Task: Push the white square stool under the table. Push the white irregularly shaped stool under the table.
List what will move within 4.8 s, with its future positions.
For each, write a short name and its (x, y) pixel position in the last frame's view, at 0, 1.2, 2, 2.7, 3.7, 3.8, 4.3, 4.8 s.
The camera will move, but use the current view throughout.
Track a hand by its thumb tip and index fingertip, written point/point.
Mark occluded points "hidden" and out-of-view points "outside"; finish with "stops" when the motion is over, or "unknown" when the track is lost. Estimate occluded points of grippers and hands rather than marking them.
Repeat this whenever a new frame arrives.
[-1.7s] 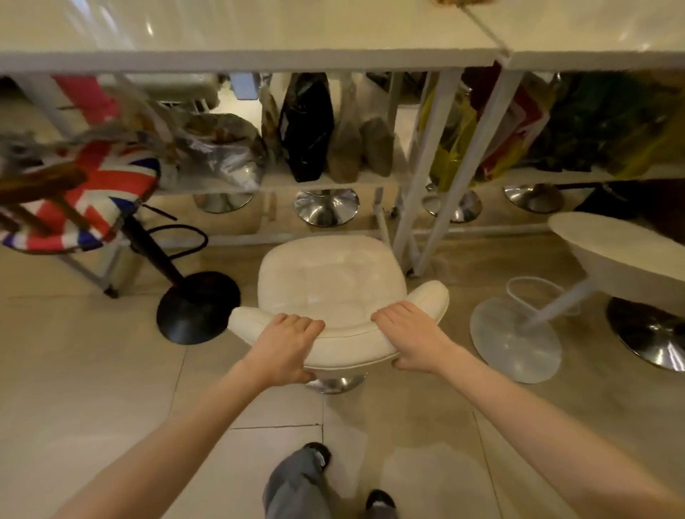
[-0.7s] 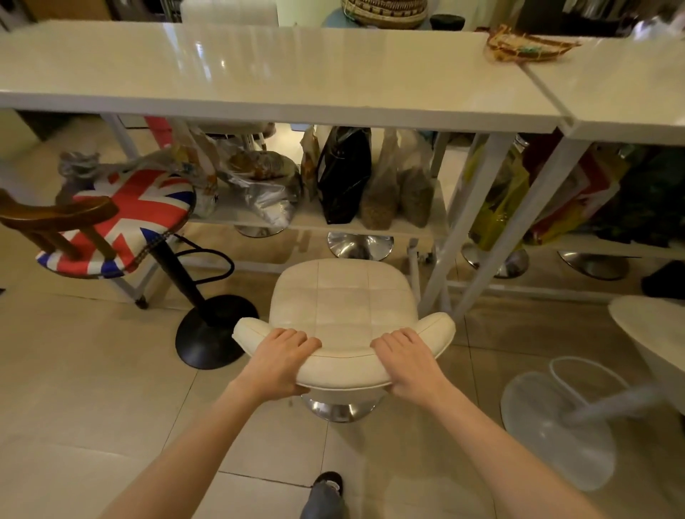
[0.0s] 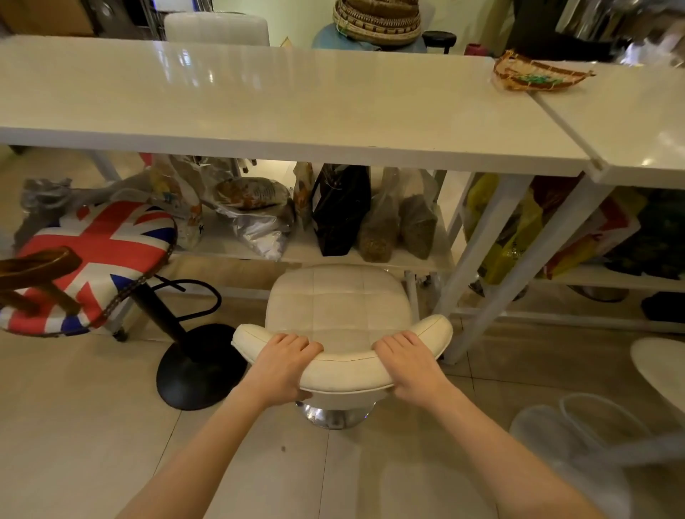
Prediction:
white square padded stool: (340, 326) (337, 317) (327, 309) stops
white irregularly shaped stool: (661, 380) (661, 380) (661, 380) (661, 380) (668, 416) (672, 416) (668, 400) (650, 364)
left hand: (307, 412)/(315, 362) (302, 378)/(307, 326) outside outside outside outside outside outside
right hand: (398, 403)/(382, 363) (360, 380)/(349, 324) outside outside outside outside outside outside

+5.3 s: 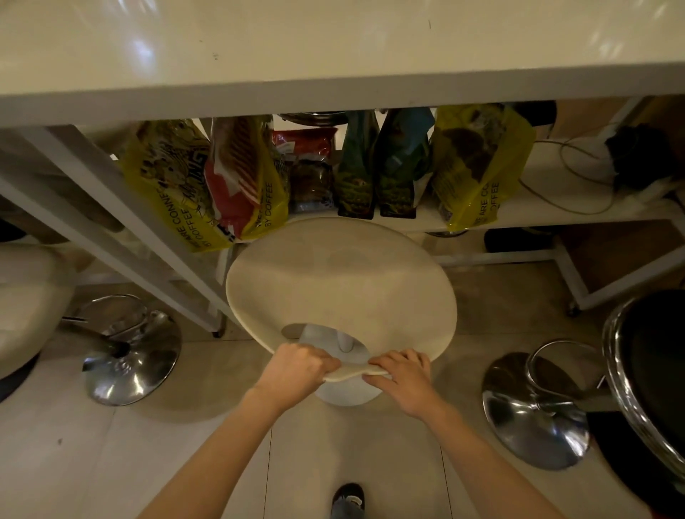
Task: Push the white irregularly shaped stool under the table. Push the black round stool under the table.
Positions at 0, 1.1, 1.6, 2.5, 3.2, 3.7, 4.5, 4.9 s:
black round stool: (653, 380) (653, 380) (653, 380) (653, 380) (653, 380) (676, 387) (655, 382) (657, 376)
left hand: (316, 371)/(319, 381) (390, 359)/(386, 373) (394, 370)/(385, 360) outside outside outside outside outside
right hand: (361, 370)/(364, 361) (417, 346)/(403, 337) (409, 352)/(406, 320) outside outside outside outside outside

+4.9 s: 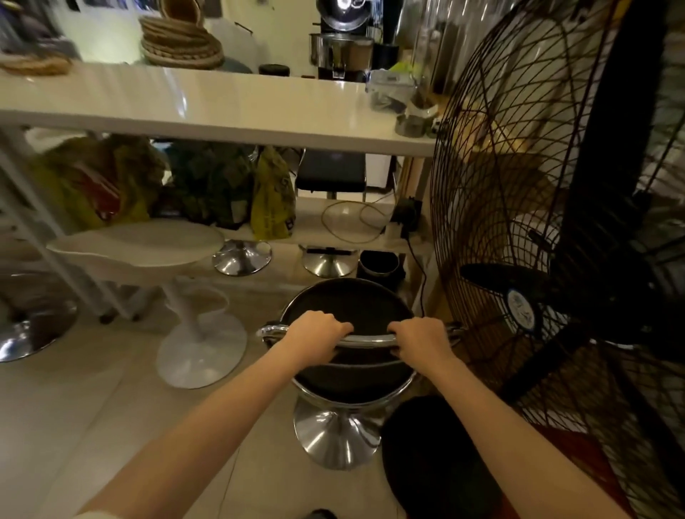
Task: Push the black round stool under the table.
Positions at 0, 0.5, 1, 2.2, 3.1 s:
black round stool: (348, 342) (341, 331) (327, 304) (322, 279) (323, 277)
left hand: (340, 341)/(349, 324) (342, 317)/(347, 302) (322, 267)/(328, 254) (309, 228)/(317, 217) (294, 225)/(307, 216)
right hand: (390, 343)/(388, 332) (384, 315)/(380, 304) (358, 268)/(356, 259) (341, 229)/(340, 223) (331, 230)/(333, 222)

